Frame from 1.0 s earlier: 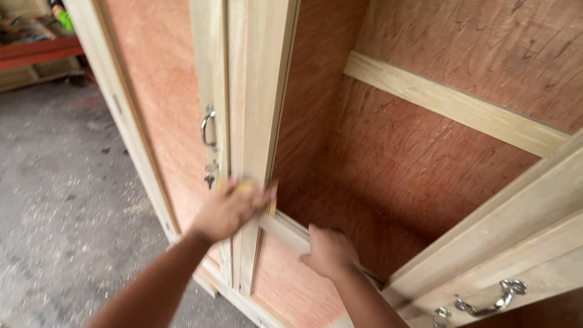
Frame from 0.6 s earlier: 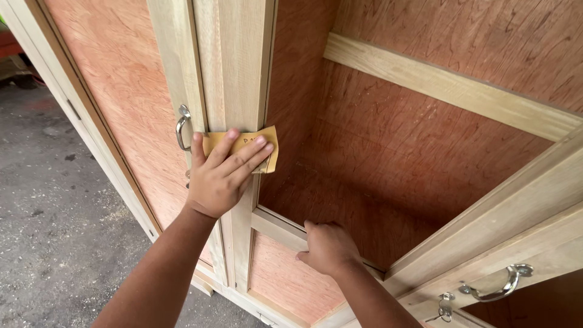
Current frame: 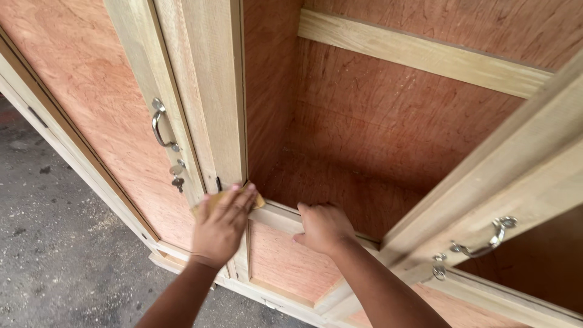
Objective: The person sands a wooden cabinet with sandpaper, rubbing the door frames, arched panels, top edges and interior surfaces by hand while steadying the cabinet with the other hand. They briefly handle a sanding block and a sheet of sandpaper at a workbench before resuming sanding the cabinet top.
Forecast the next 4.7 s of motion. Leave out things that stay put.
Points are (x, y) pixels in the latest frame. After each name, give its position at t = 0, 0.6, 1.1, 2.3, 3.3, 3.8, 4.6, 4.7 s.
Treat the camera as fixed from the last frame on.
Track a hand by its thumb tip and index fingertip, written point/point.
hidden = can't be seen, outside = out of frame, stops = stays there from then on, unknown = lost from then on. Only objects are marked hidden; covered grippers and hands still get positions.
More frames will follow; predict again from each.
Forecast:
yellow sandpaper sheet: (230, 202) (299, 204) (299, 197) outside outside (383, 217) (494, 66) (453, 98)
left hand: (240, 213)/(252, 192) (307, 218)/(310, 207) (307, 215)/(309, 216) (514, 23)/(506, 57) outside (398, 232)/(403, 205) (519, 96)/(542, 43) (464, 110)/(490, 65)
right hand: (296, 240)/(305, 216) (362, 258)/(382, 227) (445, 237)/(527, 238) (459, 157)/(464, 145) (479, 156)/(485, 141) (481, 155)/(488, 139) (495, 114)/(573, 78) (533, 94)/outside

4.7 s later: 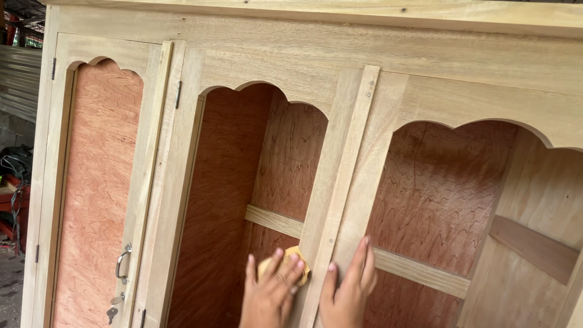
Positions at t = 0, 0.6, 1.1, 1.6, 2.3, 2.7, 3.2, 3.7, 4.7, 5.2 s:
yellow sandpaper sheet: (285, 263) (271, 46) (234, 40) (378, 39) (220, 31) (274, 14) outside outside outside hidden
left hand: (292, 271)/(300, 248) (275, 65)/(280, 46) (248, 59)/(257, 46) (397, 70)/(412, 50) (235, 53)/(244, 43) (273, 43)/(290, 25) (262, 7)/outside (412, 6)/outside (481, 6)/outside outside
right hand: (334, 266)/(364, 241) (340, 138)/(373, 106) (344, 134)/(378, 102) (343, 135)/(375, 101) (343, 137)/(376, 104) (343, 137)/(377, 104) (349, 116)/(388, 84) (435, 117)/(463, 75) outside outside

